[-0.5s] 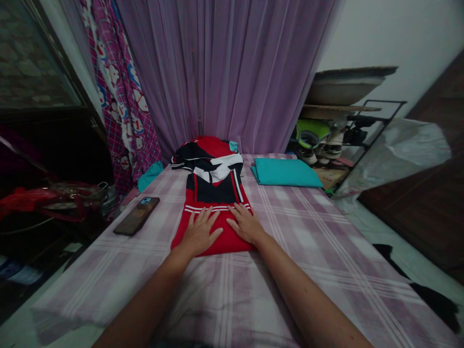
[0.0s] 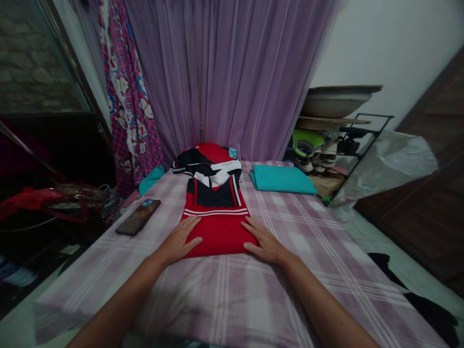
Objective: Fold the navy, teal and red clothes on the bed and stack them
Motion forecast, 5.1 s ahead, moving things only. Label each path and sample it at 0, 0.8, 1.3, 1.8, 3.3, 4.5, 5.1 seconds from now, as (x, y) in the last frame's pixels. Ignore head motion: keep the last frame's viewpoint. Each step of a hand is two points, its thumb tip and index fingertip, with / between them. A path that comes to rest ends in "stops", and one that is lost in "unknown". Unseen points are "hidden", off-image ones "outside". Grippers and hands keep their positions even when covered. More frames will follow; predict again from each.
left hand: (200, 237)/(200, 218) (174, 260)/(186, 242) (189, 220)/(185, 220) (193, 204)/(190, 201) (175, 240)/(179, 234) (187, 203)/(177, 197) (184, 224)/(175, 211)
right hand: (244, 244)/(241, 222) (252, 265)/(246, 252) (243, 225)/(244, 224) (240, 206)/(244, 204) (254, 241)/(247, 232) (244, 203)/(245, 196) (242, 204)/(242, 199)

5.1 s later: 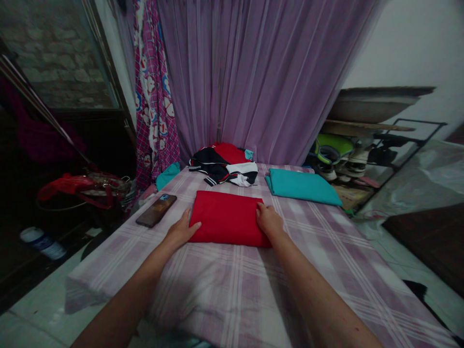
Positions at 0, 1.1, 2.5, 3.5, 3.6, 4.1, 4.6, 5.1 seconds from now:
red and navy track jacket: (227, 218) (228, 223) (229, 220) (228, 220) (228, 220) (249, 226) (248, 228) (249, 233)
left hand: (198, 223)/(189, 209) (217, 205)/(212, 199) (211, 223)/(209, 211) (196, 218)/(193, 218) (197, 217)/(195, 215) (210, 215)/(208, 202) (237, 199)/(236, 191) (237, 208)/(233, 202)
right hand: (257, 209)/(258, 204) (242, 205)/(243, 199) (250, 224)/(249, 214) (264, 224)/(264, 224) (263, 224)/(264, 224) (285, 229)/(291, 219) (259, 201)/(260, 191) (265, 208)/(265, 202)

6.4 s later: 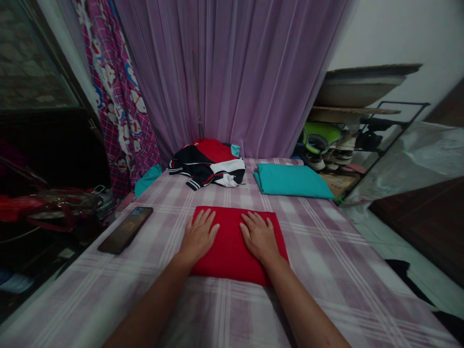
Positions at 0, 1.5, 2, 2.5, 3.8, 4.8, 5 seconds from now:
red and navy track jacket: (233, 243) (236, 239) (285, 168) (289, 177) (294, 176) stops
red and navy track jacket with blue badge: (210, 162) (210, 162) (210, 162) (210, 162) (210, 162) (214, 176) (213, 182)
left hand: (215, 225)/(214, 213) (203, 221)/(200, 217) (257, 158)/(253, 153) unknown
right hand: (242, 225)/(241, 215) (271, 241)/(274, 244) (315, 169)/(319, 168) (320, 179)/(324, 180) (277, 198)/(274, 195) (274, 202)/(269, 202) (271, 204)/(268, 201)

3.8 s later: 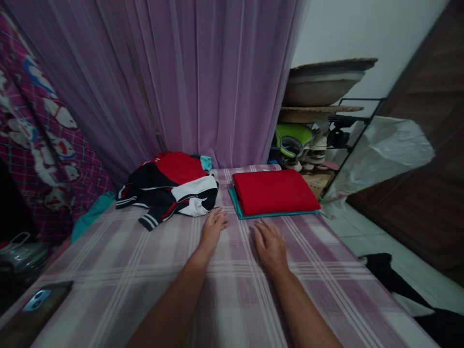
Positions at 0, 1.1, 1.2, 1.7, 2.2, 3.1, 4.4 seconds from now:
red and navy track jacket with blue badge: (173, 186) (175, 208) (170, 221) (165, 258) (193, 272) (203, 281) hidden
left hand: (222, 213)/(222, 209) (168, 270)/(175, 264) (172, 294)/(180, 286) outside (166, 332)/(171, 323) (153, 321)/(150, 277) unknown
right hand: (257, 227)/(253, 221) (255, 232)/(249, 230) (252, 238)/(247, 230) outside/(203, 347) (341, 330)/(314, 299) (306, 335)/(295, 317) unknown

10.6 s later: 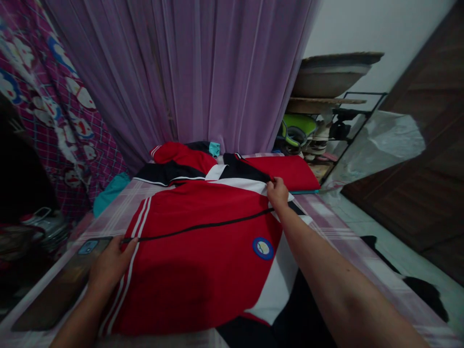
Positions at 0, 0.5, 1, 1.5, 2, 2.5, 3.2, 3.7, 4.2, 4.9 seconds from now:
red and navy track jacket with blue badge: (210, 246) (213, 241) (216, 247) (216, 251) (216, 243) (216, 244) (215, 246) (214, 243) (215, 255) (213, 251)
left hand: (135, 237)/(127, 240) (138, 233)/(132, 236) (139, 247)/(129, 232) (191, 320)/(193, 271) (185, 303)/(190, 269) (185, 297)/(191, 269) (175, 303)/(193, 282) (153, 308)/(176, 283) (135, 330)/(165, 304) (162, 195)/(162, 190)
right hand: (270, 181)/(272, 177) (260, 223)/(258, 211) (286, 284)/(285, 289) (278, 327)/(262, 316) (323, 241)/(317, 229) (344, 304)/(322, 277) (339, 267)/(326, 262) (300, 259)/(305, 243) (337, 293)/(329, 288) (264, 189)/(272, 185)

